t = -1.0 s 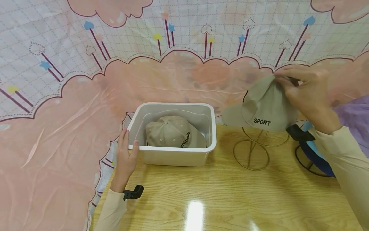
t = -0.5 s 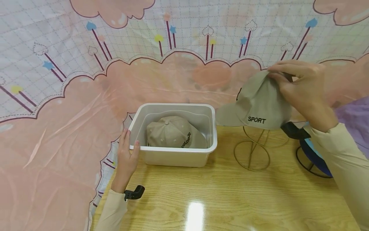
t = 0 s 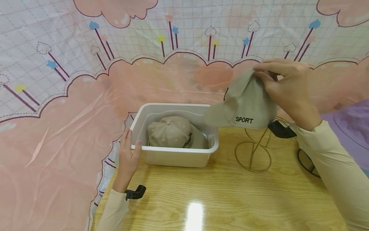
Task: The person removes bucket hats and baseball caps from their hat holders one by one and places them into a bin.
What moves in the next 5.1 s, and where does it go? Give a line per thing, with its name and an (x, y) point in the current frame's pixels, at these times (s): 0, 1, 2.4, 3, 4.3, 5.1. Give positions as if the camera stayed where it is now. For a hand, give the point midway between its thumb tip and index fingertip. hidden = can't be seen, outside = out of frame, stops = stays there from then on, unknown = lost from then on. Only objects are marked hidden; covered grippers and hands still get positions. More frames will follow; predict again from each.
khaki SPORT baseball cap: (248, 103) (205, 111) (174, 123) (170, 131) (175, 130) (176, 131)
right hand: (251, 68) (203, 78) (174, 99) (177, 115) (187, 128) (206, 123)

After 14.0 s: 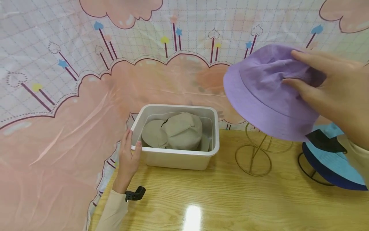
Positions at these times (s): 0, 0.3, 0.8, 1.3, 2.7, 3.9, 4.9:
purple bucket hat: (272, 91) (256, 94) (229, 98) (212, 102) (179, 126) (181, 125) (184, 124)
right hand: (284, 67) (264, 72) (234, 76) (215, 81) (175, 108) (180, 110) (208, 104)

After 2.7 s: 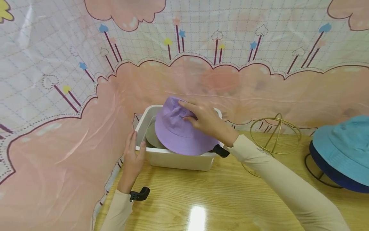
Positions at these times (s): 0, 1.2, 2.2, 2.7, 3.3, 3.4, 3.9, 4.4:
right hand: (177, 109) (182, 111) (210, 106) (234, 106) (256, 106) (259, 106) (279, 107) (294, 112)

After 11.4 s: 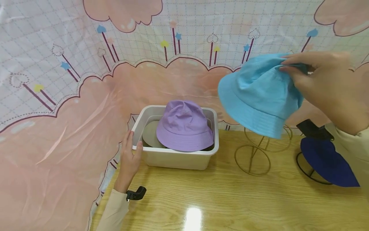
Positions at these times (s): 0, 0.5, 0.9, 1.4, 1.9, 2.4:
light blue bucket hat: (261, 94) (244, 97) (225, 102) (202, 107) (181, 118) (177, 130)
right hand: (280, 63) (258, 67) (237, 71) (210, 79) (183, 92) (176, 114)

